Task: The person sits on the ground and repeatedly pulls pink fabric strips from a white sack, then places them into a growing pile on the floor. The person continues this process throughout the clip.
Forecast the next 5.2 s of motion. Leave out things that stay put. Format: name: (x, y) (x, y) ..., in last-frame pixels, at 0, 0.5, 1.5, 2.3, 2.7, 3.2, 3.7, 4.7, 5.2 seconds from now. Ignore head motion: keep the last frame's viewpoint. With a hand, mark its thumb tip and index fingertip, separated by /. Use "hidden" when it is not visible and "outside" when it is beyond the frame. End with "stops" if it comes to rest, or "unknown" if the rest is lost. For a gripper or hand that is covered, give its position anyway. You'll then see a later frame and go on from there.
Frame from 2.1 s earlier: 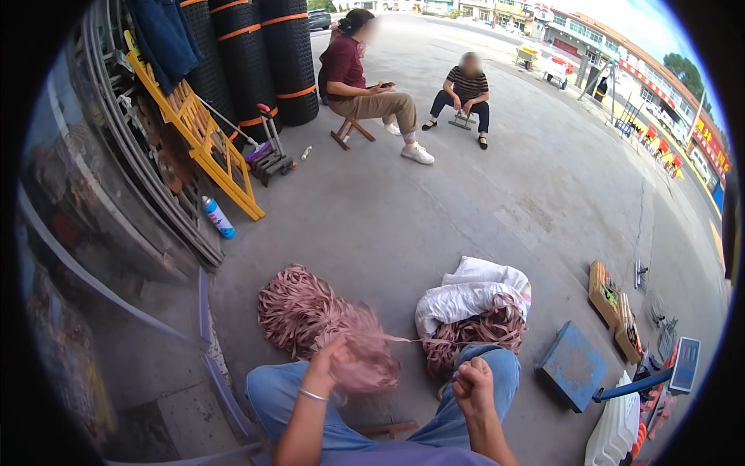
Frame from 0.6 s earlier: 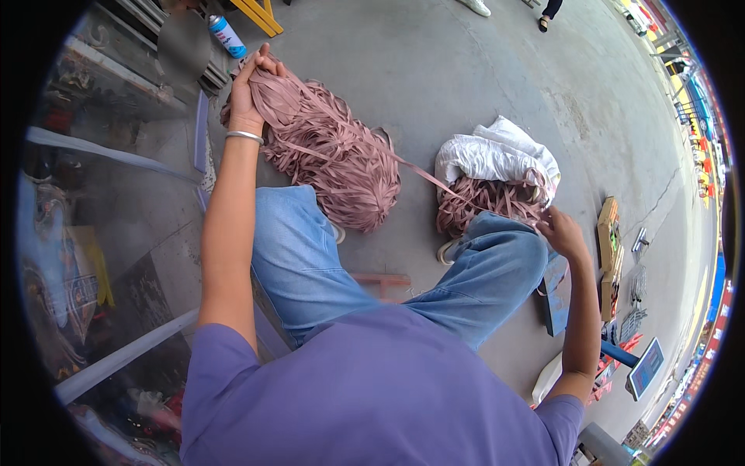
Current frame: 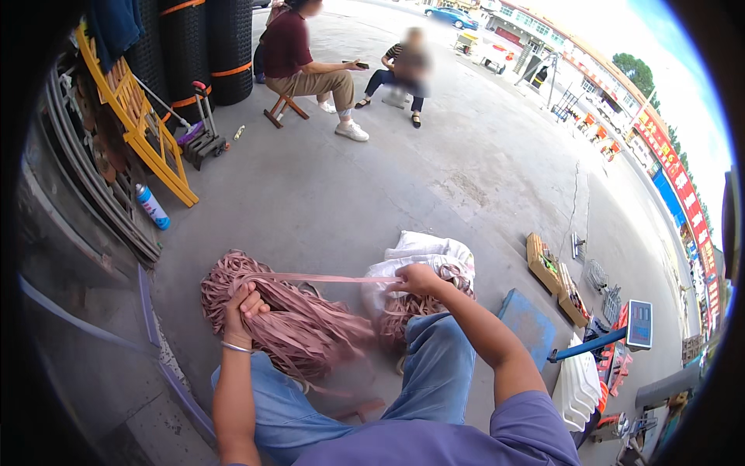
coiled bundle of pink fabric strips: (298, 324) (285, 315) (284, 315) (286, 312) (284, 314) (315, 319) (304, 316) (295, 334) (296, 333)
left hand: (242, 283)/(249, 286) (240, 274)/(245, 272) (217, 267)/(224, 262) (212, 260)/(220, 259) (245, 271)/(249, 273) (271, 285)/(276, 289) (274, 282)/(279, 289) (256, 292)/(257, 299) (255, 291)/(257, 297)
right hand: (395, 291)/(407, 285) (406, 328)/(408, 325) (475, 317)/(484, 313) (530, 328)/(540, 323) (373, 326)/(371, 323) (356, 316)/(315, 302) (408, 365)/(357, 385) (415, 372)/(368, 392) (382, 381)/(343, 405)

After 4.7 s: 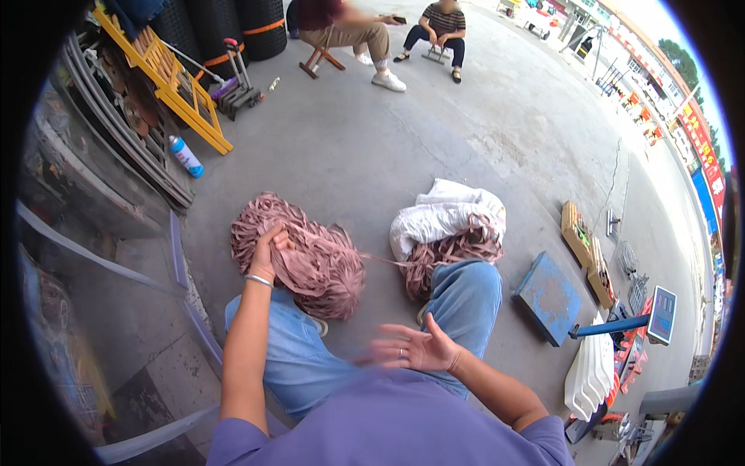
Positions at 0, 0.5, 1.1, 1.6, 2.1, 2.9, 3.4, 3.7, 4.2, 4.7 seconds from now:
coiled bundle of pink fabric strips: (314, 266) (316, 266) (319, 266) (324, 267) (322, 259) (295, 254) (275, 233) (313, 245) (276, 228) (294, 242)
left hand: (279, 221)/(280, 229) (279, 222)/(280, 228) (282, 222)/(285, 227) (284, 221)/(288, 226) (284, 222)/(288, 226) (207, 201)/(210, 201) (261, 200)/(268, 201) (291, 201)/(306, 209) (242, 184)/(250, 177) (271, 193)/(288, 202)
right hand: (429, 311)/(379, 329) (396, 319)/(354, 342) (402, 325)/(359, 346) (402, 329)/(359, 350) (401, 328)/(358, 350) (484, 245)/(487, 241) (435, 273)/(436, 270) (315, 200)/(330, 193) (545, 264)/(558, 259) (276, 199)/(286, 194)

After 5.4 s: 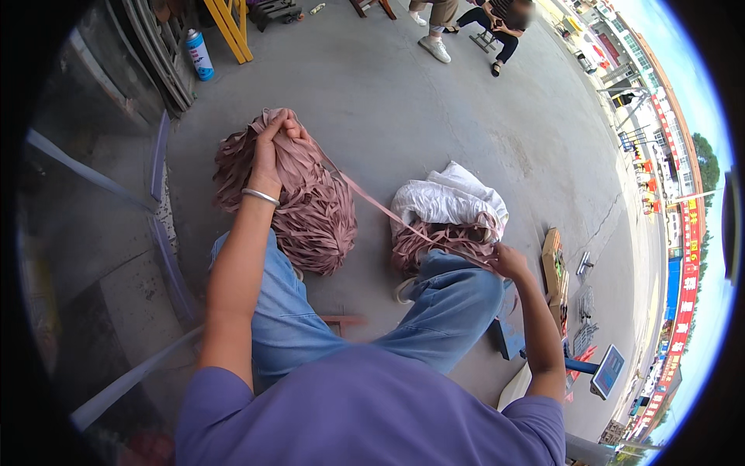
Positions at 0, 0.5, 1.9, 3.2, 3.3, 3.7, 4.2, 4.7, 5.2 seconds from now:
coiled bundle of pink fabric strips: (300, 172) (330, 190) (322, 200) (343, 212) (342, 211) (344, 210) (339, 212) (349, 217) (347, 221)
left hand: (281, 112)/(288, 115) (285, 112)/(292, 127) (296, 134)/(304, 140) (347, 177)/(354, 185) (345, 177)/(352, 186) (330, 168)/(338, 179) (326, 166)/(330, 175) (343, 181)/(343, 191) (340, 201)/(343, 209)
right hand: (488, 262)/(495, 259) (398, 174)/(415, 176) (489, 235)/(489, 252) (531, 293)/(406, 298) (526, 292)/(419, 301) (565, 357)/(519, 364) (571, 383)/(576, 369) (403, 221)/(409, 182) (397, 179)/(400, 174)

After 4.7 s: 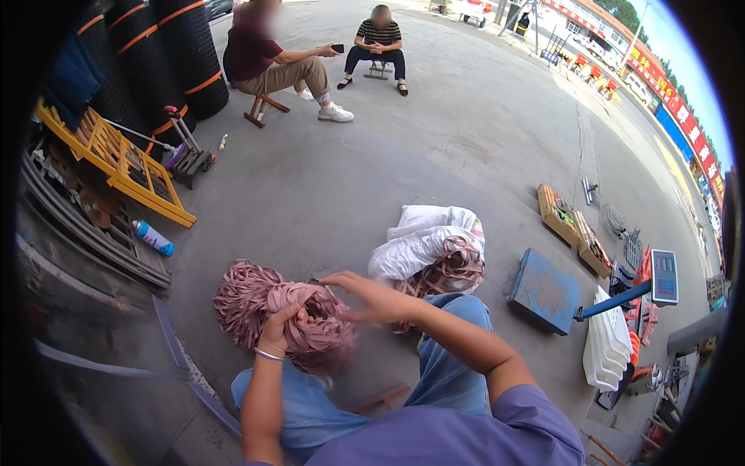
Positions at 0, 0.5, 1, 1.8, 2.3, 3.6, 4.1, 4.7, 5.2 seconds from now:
coiled bundle of pink fabric strips: (314, 329) (315, 331) (299, 323) (292, 330) (297, 317) (300, 318) (244, 319) (286, 313) (225, 320)
left hand: (293, 304)/(298, 310) (294, 323)/(302, 327) (256, 284)/(264, 285) (277, 312)/(280, 311) (235, 315)/(246, 287) (237, 285)/(250, 298) (187, 289)/(193, 285) (228, 290)/(237, 300) (197, 284)/(202, 270)
right hand: (347, 315)/(331, 282) (340, 271)/(343, 265) (463, 256)/(464, 257) (282, 313)/(251, 285) (303, 289)/(298, 281) (283, 279)/(304, 269) (529, 283)/(538, 277) (303, 270)/(314, 267) (522, 276)/(533, 274)

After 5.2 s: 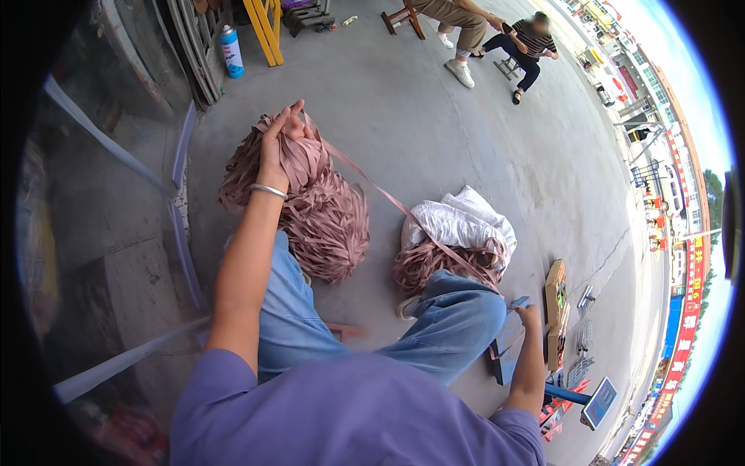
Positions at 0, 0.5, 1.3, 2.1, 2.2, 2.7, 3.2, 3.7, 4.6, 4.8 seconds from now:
coiled bundle of pink fabric strips: (285, 163) (333, 210) (301, 171) (334, 200) (318, 181) (338, 196) (351, 207) (318, 186) (352, 204) (320, 190)
left hand: (287, 110)/(301, 103) (333, 156)/(349, 170) (278, 111)/(284, 121) (328, 147)/(332, 157) (300, 113)/(306, 122) (333, 132)/(336, 142) (350, 140)/(353, 151) (266, 110)/(269, 118) (326, 136)/(332, 140) (261, 108)/(268, 94)
right hand: (515, 310)/(523, 314) (334, 143)/(345, 144) (482, 244)/(480, 248) (432, 202)/(445, 206) (480, 235)/(487, 242) (542, 222)/(527, 230) (556, 209)/(541, 225) (579, 278)/(577, 292) (425, 189)/(437, 188) (518, 289)/(527, 295)

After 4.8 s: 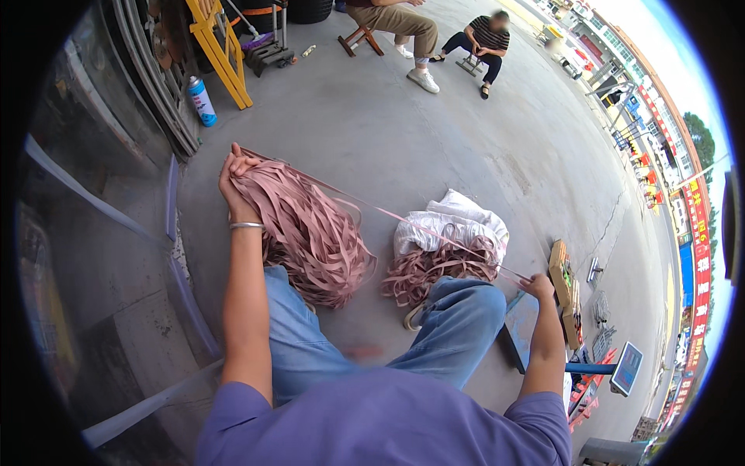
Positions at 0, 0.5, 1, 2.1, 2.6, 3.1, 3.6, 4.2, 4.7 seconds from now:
coiled bundle of pink fabric strips: (303, 221) (303, 223) (339, 239) (346, 235) (294, 222) (322, 231) (282, 212) (321, 233) (301, 212)
left hand: (234, 155)/(238, 141) (281, 171)/(289, 155) (298, 179)/(304, 186) (309, 183)/(311, 193) (240, 156)/(246, 158) (298, 173)/(317, 182) (229, 155)/(235, 156) (292, 171)/(313, 179) (240, 152)/(246, 156)
right hand: (519, 278)/(529, 281) (405, 272)/(405, 269) (402, 207)/(409, 204) (354, 182)/(365, 185) (526, 283)/(527, 297) (315, 174)/(324, 170) (534, 301)/(542, 307) (312, 181)/(317, 175) (526, 284)/(529, 300)

